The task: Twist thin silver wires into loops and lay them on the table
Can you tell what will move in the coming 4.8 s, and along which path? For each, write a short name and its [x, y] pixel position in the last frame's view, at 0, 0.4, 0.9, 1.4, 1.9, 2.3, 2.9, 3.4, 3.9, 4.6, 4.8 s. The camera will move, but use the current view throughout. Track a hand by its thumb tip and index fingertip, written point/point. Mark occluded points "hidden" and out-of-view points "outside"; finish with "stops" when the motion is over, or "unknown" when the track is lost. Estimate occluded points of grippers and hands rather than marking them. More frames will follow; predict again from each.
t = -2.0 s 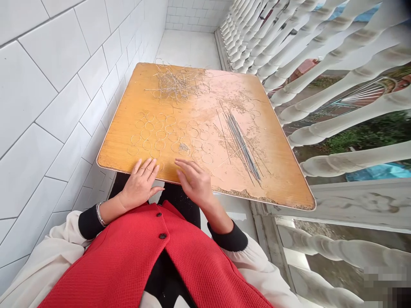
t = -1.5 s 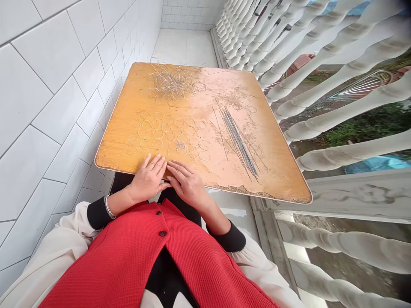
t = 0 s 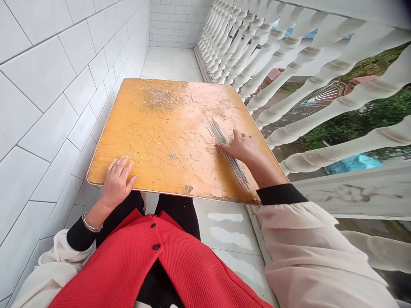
bundle of straight silver wires: [227, 151] [234, 141] [239, 145] stops
tangled pile of silver wires: [161, 97] [161, 97] [161, 97] [161, 97] [161, 97] [161, 97] [161, 97] [161, 97] [166, 95] [185, 92] [181, 90]
left hand: [136, 176]/[134, 162] [138, 176]/[136, 163] [136, 176]/[134, 161] [133, 146]/[126, 134] [141, 156]/[135, 143] [131, 171]/[125, 153] [132, 189]/[126, 163] [142, 180]/[132, 151] [140, 174]/[132, 151] stops
right hand: [216, 144]/[232, 133] [232, 136]/[230, 135] [225, 133]/[231, 129] [184, 154]/[185, 142] [176, 157]/[177, 146] [185, 174]/[184, 151] [192, 192]/[184, 169] [173, 157]/[160, 143] [151, 117]/[148, 110] [180, 106]/[180, 104] [183, 110]/[177, 107]

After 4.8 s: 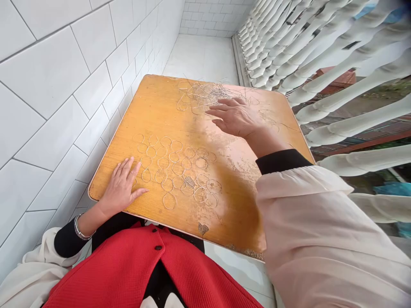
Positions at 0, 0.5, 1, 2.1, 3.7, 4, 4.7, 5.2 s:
tangled pile of silver wires: [212, 94] [215, 104] stops
silver wire loop: hidden hidden hidden [209, 163] [212, 157] [218, 158] [210, 165] [210, 164]
left hand: [147, 189]/[139, 163] [147, 186]/[139, 160] [146, 205]/[143, 172] [148, 219]/[149, 189] [160, 226]/[162, 196] [159, 225]/[161, 196] [154, 229]/[155, 200] [143, 220]/[143, 192]
right hand: [209, 119]/[202, 113] [186, 120]/[186, 112] [187, 218]/[188, 188] [141, 227]/[143, 194] [221, 153]/[215, 153] [229, 157]/[217, 156] [218, 164]/[211, 162] [222, 171]/[214, 168]

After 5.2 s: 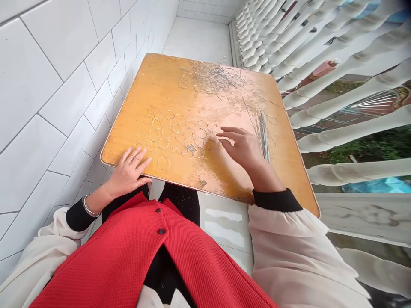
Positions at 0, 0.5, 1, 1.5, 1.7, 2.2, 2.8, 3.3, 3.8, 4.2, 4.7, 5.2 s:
left hand: [152, 182]/[151, 160] [166, 187]/[168, 165] [174, 180]/[174, 158] [178, 169]/[180, 152] [177, 167]/[180, 149] [151, 175]/[153, 156] [144, 125]/[147, 118] [140, 122]/[149, 120] [137, 156]/[143, 147] [143, 162]/[143, 151] [145, 160]/[144, 147] [147, 178]/[152, 169]
right hand: [220, 140]/[213, 138] [174, 172]/[173, 160] [178, 167]/[175, 153] [181, 168]/[185, 152] [179, 167]/[183, 152] [184, 177]/[182, 162] [154, 179]/[151, 165] [154, 180]/[151, 166] [152, 184]/[146, 167] [141, 177]/[140, 157] [145, 177]/[144, 159] [205, 178]/[198, 173]

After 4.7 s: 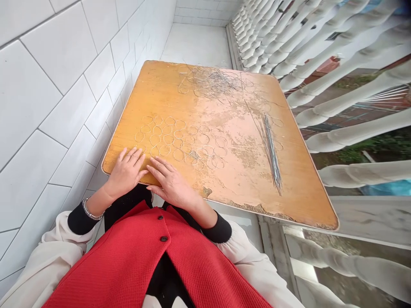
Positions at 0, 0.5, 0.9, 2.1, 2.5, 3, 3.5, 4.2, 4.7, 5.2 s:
left hand: [147, 169]/[146, 156] [149, 188]/[155, 179] [153, 192]/[159, 183] [165, 193]/[166, 171] [165, 192]/[167, 171] [166, 191]/[167, 171] [166, 192]/[167, 172] [167, 192]/[167, 172] [163, 190]/[164, 170] [159, 177]/[160, 167]
right hand: [147, 187]/[146, 168] [210, 187]/[202, 182] [208, 189]/[202, 184] [188, 184]/[183, 173] [201, 173]/[193, 160] [188, 145]/[187, 130] [200, 142]/[197, 129] [203, 139]/[201, 127] [203, 136]/[197, 125] [198, 83]/[196, 86]

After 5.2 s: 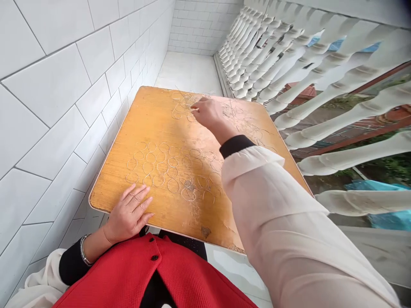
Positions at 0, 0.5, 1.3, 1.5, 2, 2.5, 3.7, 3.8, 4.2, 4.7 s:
thin silver wire: hidden [186, 105] [227, 91] [227, 97] [251, 112] [267, 92] [181, 166] [149, 119] [143, 118] [137, 116]
left hand: [150, 211]/[152, 199] [150, 212]/[153, 201] [150, 210]/[152, 200] [149, 210]/[152, 200] [149, 209]/[152, 201] [148, 208]/[152, 199] [165, 166]/[160, 167] [150, 120]/[148, 123] unknown
right hand: [190, 110]/[188, 112] [186, 106]/[186, 109] [250, 67]/[246, 66] [233, 90]/[227, 93] [250, 112]/[253, 110] [280, 86]/[284, 87] [202, 151]/[205, 157] [222, 129]/[224, 133] [201, 111]/[195, 113] [179, 100]/[174, 103]

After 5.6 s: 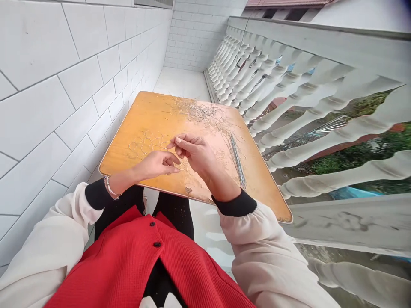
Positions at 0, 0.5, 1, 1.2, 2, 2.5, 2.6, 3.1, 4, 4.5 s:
thin silver wire: [175, 152] [167, 174] [164, 175] [159, 177] [164, 172] [166, 174] [165, 173] [160, 170] [153, 183] [152, 182]
left hand: [179, 172]/[178, 169] [153, 149]/[156, 147] [163, 168]/[163, 170] [156, 169]/[156, 173] [159, 177]/[161, 178] [165, 176]/[165, 178] [166, 176]/[164, 178] [169, 171]/[162, 180] [151, 162]/[151, 170] [148, 166]/[149, 173]
right hand: [173, 140]/[173, 145] [167, 181]/[166, 182] [166, 181]/[162, 183] [161, 189]/[160, 187] [170, 173]/[163, 167] [168, 169]/[167, 167] [166, 169]/[167, 168] [164, 165]/[164, 162] [163, 187]/[158, 191] [154, 187]/[152, 193]

